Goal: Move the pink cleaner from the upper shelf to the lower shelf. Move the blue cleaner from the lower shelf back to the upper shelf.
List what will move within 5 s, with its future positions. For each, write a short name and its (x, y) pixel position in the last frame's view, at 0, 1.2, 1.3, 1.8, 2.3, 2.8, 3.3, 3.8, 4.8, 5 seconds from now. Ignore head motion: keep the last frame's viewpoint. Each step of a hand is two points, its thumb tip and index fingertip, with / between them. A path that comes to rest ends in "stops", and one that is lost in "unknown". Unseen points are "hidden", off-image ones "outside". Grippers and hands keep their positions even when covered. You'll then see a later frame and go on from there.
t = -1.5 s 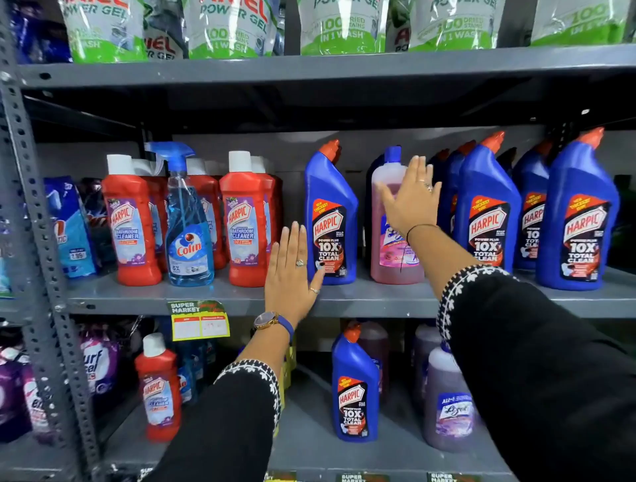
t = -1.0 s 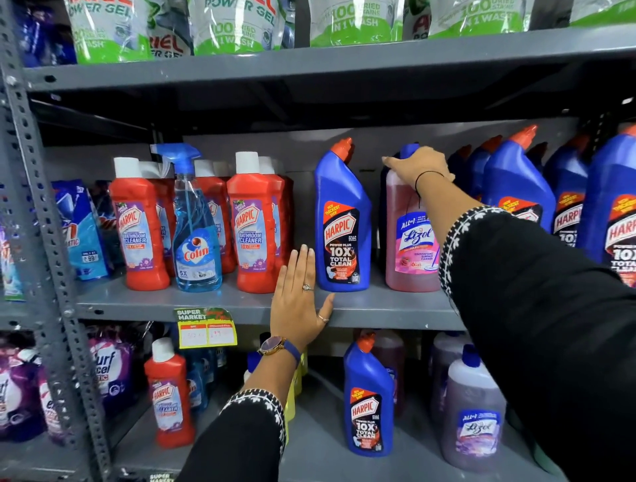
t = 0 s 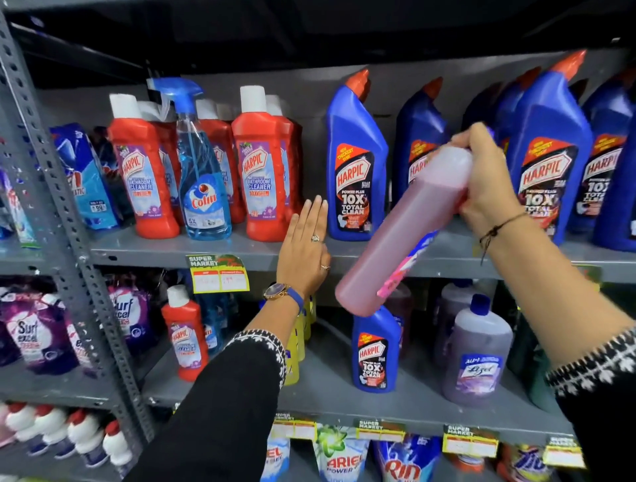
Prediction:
pink Lizol cleaner bottle: (402, 231) (324, 346) stops
blue Harpic cleaner bottle: (376, 346) (376, 346) (376, 346) (376, 346) (370, 339) (376, 335) (407, 312) (475, 176) (439, 164) (440, 160)
right hand: (452, 139)/(442, 150) (314, 306)/(321, 307) (313, 306)/(322, 303) (353, 299)/(387, 298) (353, 293)/(375, 298) (369, 292)/(385, 299) (427, 240)/(433, 250) (531, 53)/(532, 69) (397, 203)/(481, 158) (401, 198)/(482, 153)

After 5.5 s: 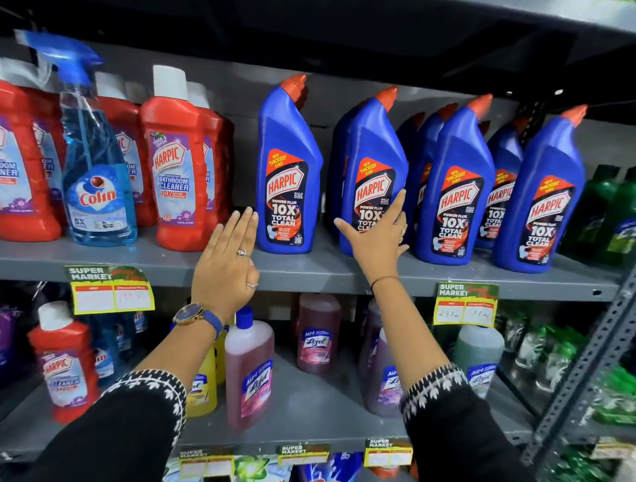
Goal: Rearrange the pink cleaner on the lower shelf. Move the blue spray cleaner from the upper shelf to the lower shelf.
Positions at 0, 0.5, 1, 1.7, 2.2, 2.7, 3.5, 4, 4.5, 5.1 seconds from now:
pink Lizol cleaner bottle: (249, 370) (249, 370) (262, 363) (313, 358) stops
blue Colin spray bottle: (95, 157) (95, 157) (95, 157) (95, 157) (95, 157) (95, 157) (68, 150) (29, 141) outside outside
left hand: (246, 260)/(251, 216) (257, 254)/(255, 215) (261, 253)/(254, 215) (261, 252)/(255, 214) (257, 257)/(240, 213) outside outside outside outside outside
right hand: (337, 215)/(405, 193) (224, 358)/(271, 310) (237, 356)/(282, 321) (289, 348)/(335, 321) (253, 408)/(288, 357) outside (66, 183)/(127, 173) (39, 164)/(117, 177) outside/(13, 223) outside/(41, 369)

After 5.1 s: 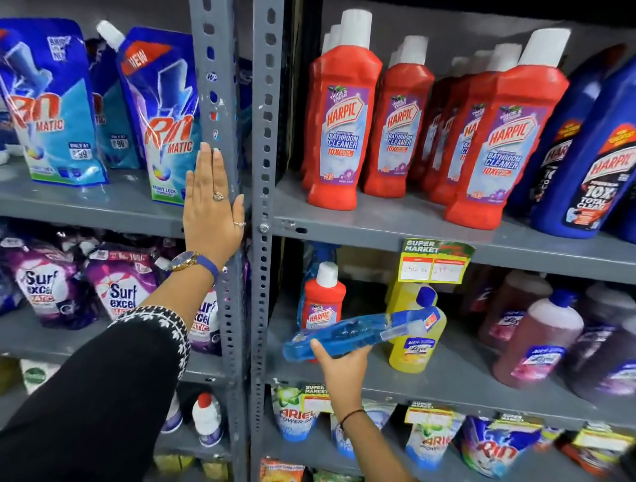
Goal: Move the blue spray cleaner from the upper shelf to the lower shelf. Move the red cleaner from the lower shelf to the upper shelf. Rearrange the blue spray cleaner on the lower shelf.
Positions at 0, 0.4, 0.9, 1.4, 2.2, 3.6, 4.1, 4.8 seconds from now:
blue Colin spray bottle: (360, 333) (369, 315) (368, 313) (361, 324) (361, 324) (361, 324) (368, 306) (321, 315)
red Harpic bathroom cleaner bottle: (322, 306) (322, 306) (322, 306) (321, 309) (315, 283) (415, 127) stops
right hand: (311, 342)/(347, 322) (341, 328)/(390, 317) (342, 329)/(391, 323) (291, 319)/(342, 309) (280, 302)/(323, 272) (364, 146)/(439, 122) (346, 296)/(375, 283) (310, 301)/(334, 301)

